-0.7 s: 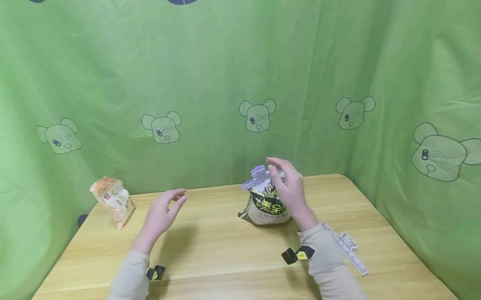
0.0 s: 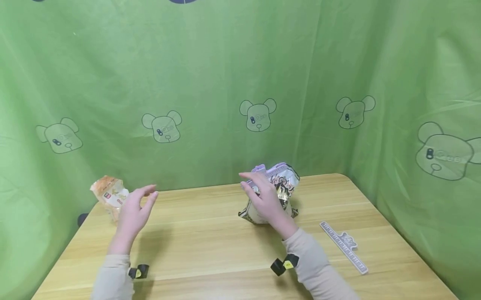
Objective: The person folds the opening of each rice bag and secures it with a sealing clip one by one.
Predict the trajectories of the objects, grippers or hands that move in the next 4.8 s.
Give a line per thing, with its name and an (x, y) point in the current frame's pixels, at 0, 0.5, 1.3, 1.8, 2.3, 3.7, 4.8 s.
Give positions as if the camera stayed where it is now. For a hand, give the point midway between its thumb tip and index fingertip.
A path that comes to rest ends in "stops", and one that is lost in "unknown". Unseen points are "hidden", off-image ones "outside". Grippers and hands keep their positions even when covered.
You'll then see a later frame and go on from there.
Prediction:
small orange and white rice bag: (112, 197) (112, 197) (112, 197) (114, 198) (114, 198) (116, 199) (127, 199)
left hand: (169, 188) (151, 187) (123, 194) (116, 196) (115, 195) (114, 195) (120, 192)
right hand: (253, 179) (240, 189) (228, 202) (220, 214) (214, 213) (191, 210) (175, 204)

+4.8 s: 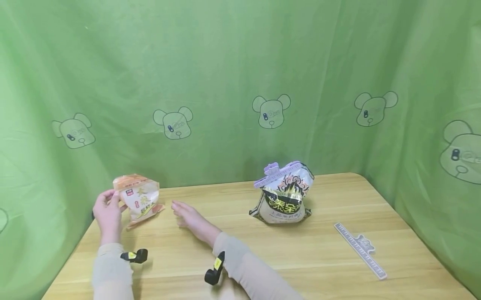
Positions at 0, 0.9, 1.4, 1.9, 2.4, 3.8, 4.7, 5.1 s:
small orange and white rice bag: (139, 199) (149, 195) (155, 191) (164, 190) (175, 192) (216, 214) (220, 216) (224, 217)
left hand: (132, 189) (140, 184) (148, 180) (156, 179) (167, 181) (210, 202) (214, 205) (218, 206)
right hand: (186, 202) (188, 196) (194, 190) (206, 189) unknown

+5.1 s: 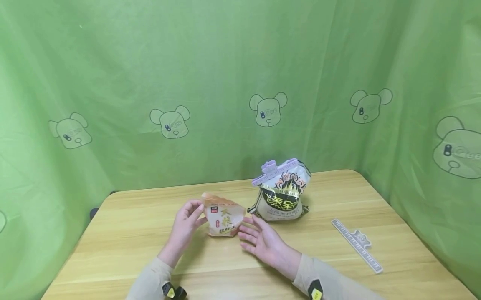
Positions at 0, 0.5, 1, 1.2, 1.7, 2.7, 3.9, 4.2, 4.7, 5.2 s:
left hand: (217, 204) (219, 202) (217, 192) (216, 187) (227, 183) (241, 194) (239, 194) stops
right hand: (260, 215) (261, 214) (263, 207) (263, 205) (260, 201) (255, 207) (249, 205) (243, 199) stops

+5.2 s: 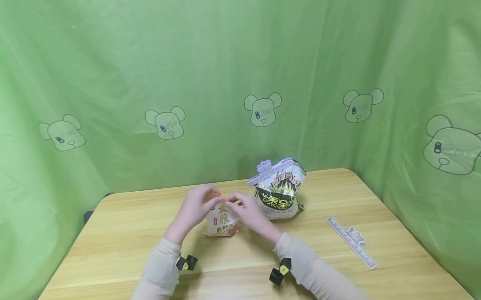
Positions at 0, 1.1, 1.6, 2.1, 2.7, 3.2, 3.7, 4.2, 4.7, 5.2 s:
right hand: (236, 202) (249, 210) (249, 209) (256, 209) (277, 211) (304, 215) (330, 214) (344, 214) (356, 226) (357, 231)

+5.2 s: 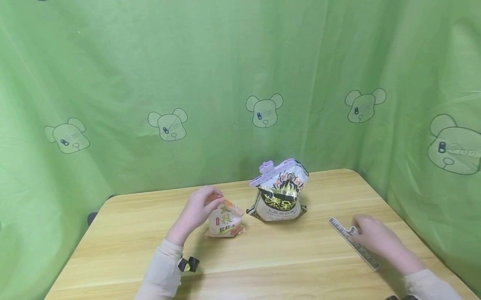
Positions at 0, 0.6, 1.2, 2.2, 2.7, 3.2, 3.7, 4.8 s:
long pale grey sealing clip: (354, 242) (351, 239) (348, 229) (310, 233) (283, 222) (270, 215) (260, 214) (249, 215)
right hand: (361, 232) (357, 228) (356, 221) (321, 231) (299, 221) (285, 216) (276, 216) (263, 216)

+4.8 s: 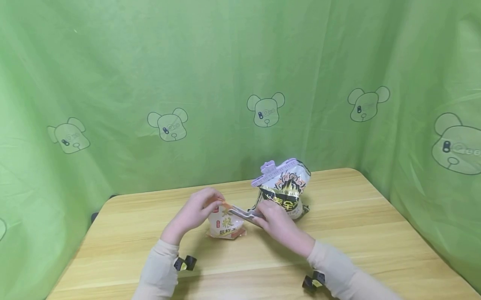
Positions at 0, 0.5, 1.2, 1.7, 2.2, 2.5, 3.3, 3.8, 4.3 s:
long pale grey sealing clip: (251, 217) (248, 216) (242, 212) (240, 210) (238, 209) (238, 209) (235, 207) (231, 205) (228, 203)
left hand: (235, 201) (235, 202) (235, 200) (232, 198) (227, 192) (221, 188) (227, 193) (228, 194) unknown
right hand: (265, 217) (263, 216) (259, 213) (257, 211) (256, 208) (256, 208) (254, 208) (249, 206) (246, 203)

